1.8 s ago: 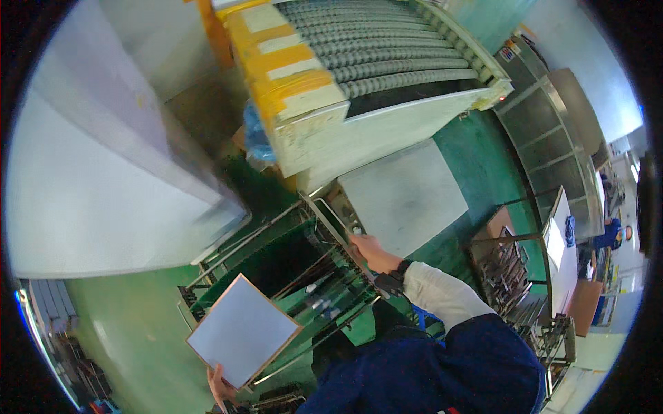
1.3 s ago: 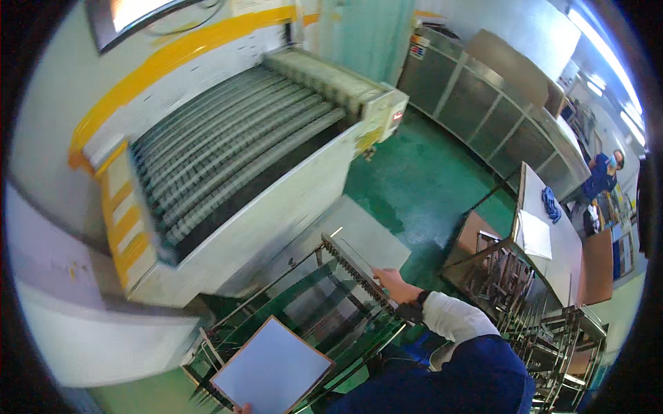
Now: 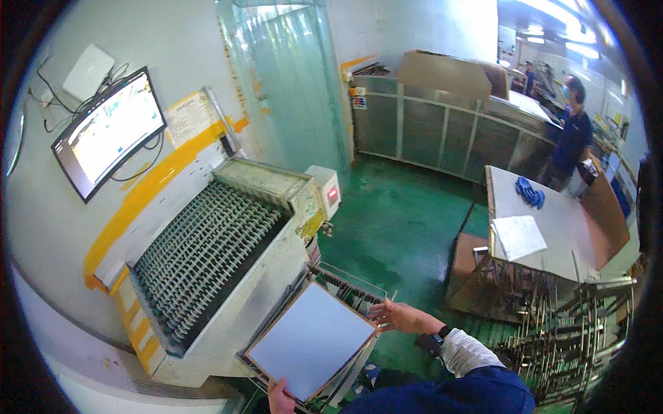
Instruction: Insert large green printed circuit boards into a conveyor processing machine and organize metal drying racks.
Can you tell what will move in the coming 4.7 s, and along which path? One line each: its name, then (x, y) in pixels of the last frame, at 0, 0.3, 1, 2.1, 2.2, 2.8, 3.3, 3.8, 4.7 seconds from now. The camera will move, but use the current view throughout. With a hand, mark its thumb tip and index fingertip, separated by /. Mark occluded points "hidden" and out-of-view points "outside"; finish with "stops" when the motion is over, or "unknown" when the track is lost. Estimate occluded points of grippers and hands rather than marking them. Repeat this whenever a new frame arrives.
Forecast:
light blue copper-edged panel: (311, 339) (358, 348) (497, 250) (542, 250) (542, 244) (527, 243) stops
large green circuit board: hidden hidden (295, 318) (295, 318) (295, 318) (295, 318) (295, 318) (296, 311) (260, 273)
left hand: (278, 381)/(288, 379) (314, 371)/(311, 360) (373, 332)/(378, 334) (397, 328)/(398, 332) (399, 325)/(400, 329) (338, 354)/(337, 356) (293, 335)/(282, 331) (289, 321)/(286, 321) (229, 314)/(224, 314)
right hand: (388, 301)/(374, 310) (418, 320)/(410, 325) (512, 282)/(509, 279) (536, 289)/(536, 287) (535, 282)/(536, 282) (504, 303)/(503, 308) (471, 307)/(474, 311) (484, 332)/(484, 334) (441, 298)/(439, 303)

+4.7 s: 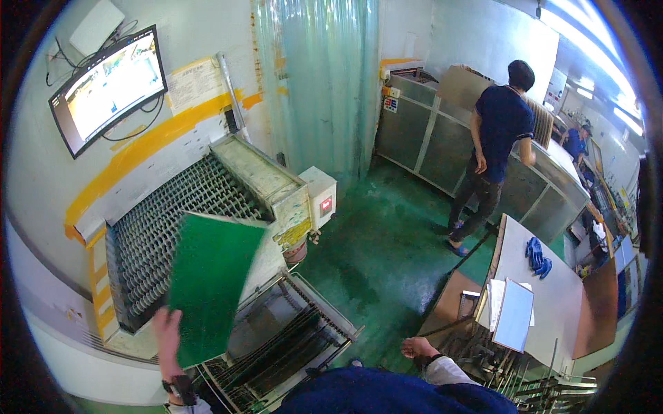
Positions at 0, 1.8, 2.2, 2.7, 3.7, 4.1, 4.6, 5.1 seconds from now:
large green circuit board: (212, 285) (160, 244) (171, 216) stops
left hand: (177, 314)/(173, 312) (191, 267)/(183, 256) (193, 249)/(184, 238) (183, 241)/(181, 235) (247, 349)/(246, 347) (242, 348)/(239, 346) (250, 353)/(251, 348) (256, 347)/(252, 345)
right hand: (408, 339)/(404, 344) (413, 375)/(414, 379) (419, 385)/(419, 388) (408, 387)/(403, 390) (410, 375)/(412, 379) (409, 378)/(406, 381) (407, 373)/(404, 377) (408, 386)/(403, 389)

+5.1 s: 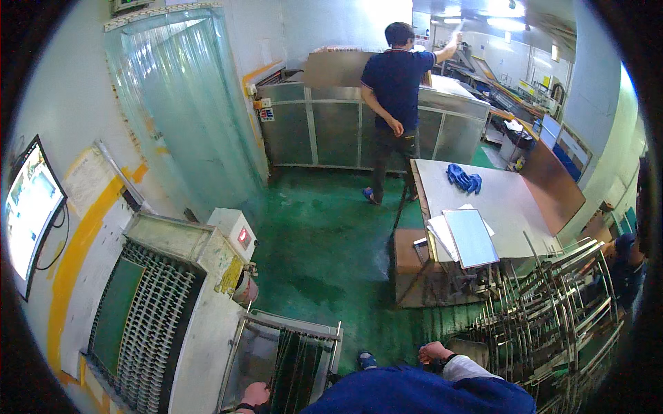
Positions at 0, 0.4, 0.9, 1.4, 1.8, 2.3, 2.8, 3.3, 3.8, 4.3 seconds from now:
large green circuit board: (280, 367) (269, 372) (157, 365) (174, 370) (148, 371) (120, 378) (117, 363) (111, 352) (112, 338) (125, 317)
left hand: (261, 394)/(257, 395) (248, 389)/(244, 390) (158, 408)/(154, 405) (178, 402)/(185, 402) (175, 391)/(180, 390) (158, 368)/(162, 366) (159, 354)/(165, 353) (165, 352)/(150, 347) (162, 353)/(148, 348) (264, 396)/(262, 398)
right hand: (412, 347)/(410, 352) (407, 337)/(405, 342) (388, 333)/(389, 337) (386, 334)/(388, 337) (394, 341)/(392, 339) (399, 336)/(397, 333) unknown

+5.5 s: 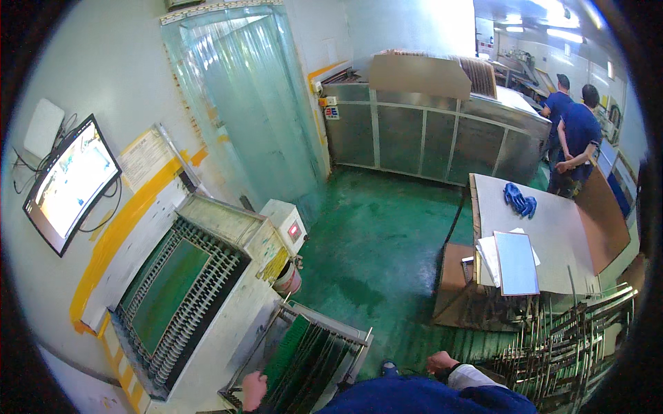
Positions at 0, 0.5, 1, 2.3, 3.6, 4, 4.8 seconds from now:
large green circuit board: (285, 354) (164, 338) (183, 350) (174, 334) (167, 322) stops
left hand: (264, 378)/(259, 381) (185, 380)/(183, 375) (207, 370)/(210, 368) (205, 337)/(215, 335) (221, 339)/(237, 339) (281, 381)/(280, 387) (284, 382)/(282, 385)
right hand: (429, 356)/(424, 361) (412, 348)/(411, 351) (420, 343)/(422, 345) (431, 344)/(430, 345) (427, 352)/(428, 355) (431, 357)/(431, 360) (416, 359)/(417, 362)

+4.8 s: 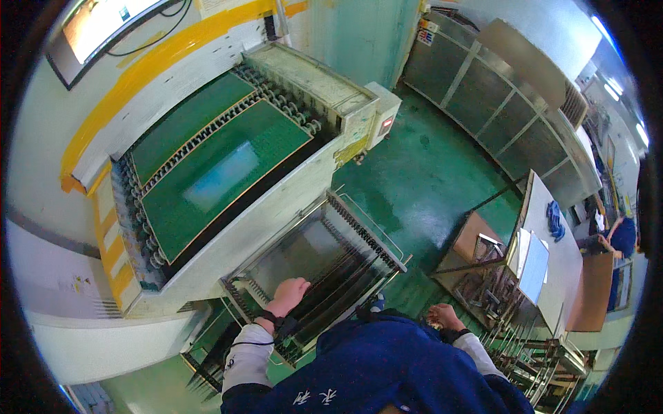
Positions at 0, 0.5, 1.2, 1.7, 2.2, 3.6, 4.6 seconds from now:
large green circuit board: hidden hidden hidden hidden hidden (316, 281) (262, 214)
left hand: (308, 284)/(303, 287) (302, 274)/(298, 274) (305, 281)/(274, 273) (312, 310)/(276, 286) (312, 263)/(300, 261) (312, 284)/(308, 285) (255, 253)/(261, 256)
right hand: (432, 307)/(431, 310) (430, 314)/(430, 314) (434, 304)/(437, 308) (436, 304)/(434, 307) (437, 307)/(436, 311) (433, 306)/(434, 309) (412, 283)/(414, 285)

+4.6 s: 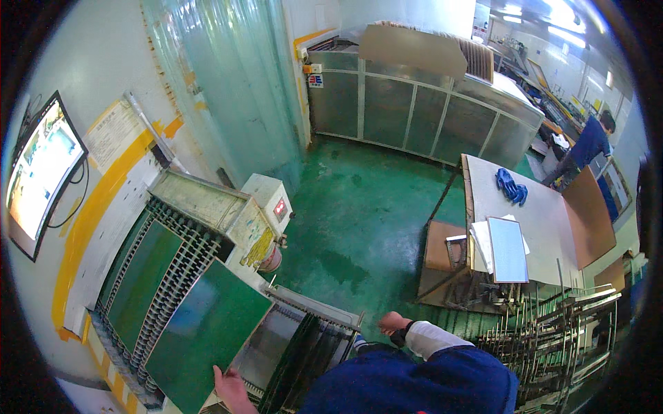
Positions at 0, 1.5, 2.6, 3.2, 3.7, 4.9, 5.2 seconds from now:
large green circuit board: (207, 333) (176, 317) (161, 308) stops
large green circuit board: hidden hidden hidden hidden (287, 363) (222, 374) (223, 370)
left hand: (211, 369)/(217, 370) (189, 340)/(199, 340) (275, 381)/(272, 383) (285, 382)/(277, 380) (278, 383)/(277, 385) outside/(236, 408) (240, 410)/(238, 400)
right hand: (381, 328)/(384, 328) (389, 325)/(391, 327) (374, 324)/(377, 324) (362, 311)/(365, 313) (328, 268)/(331, 269) (286, 220)/(287, 220) (286, 221)/(287, 220)

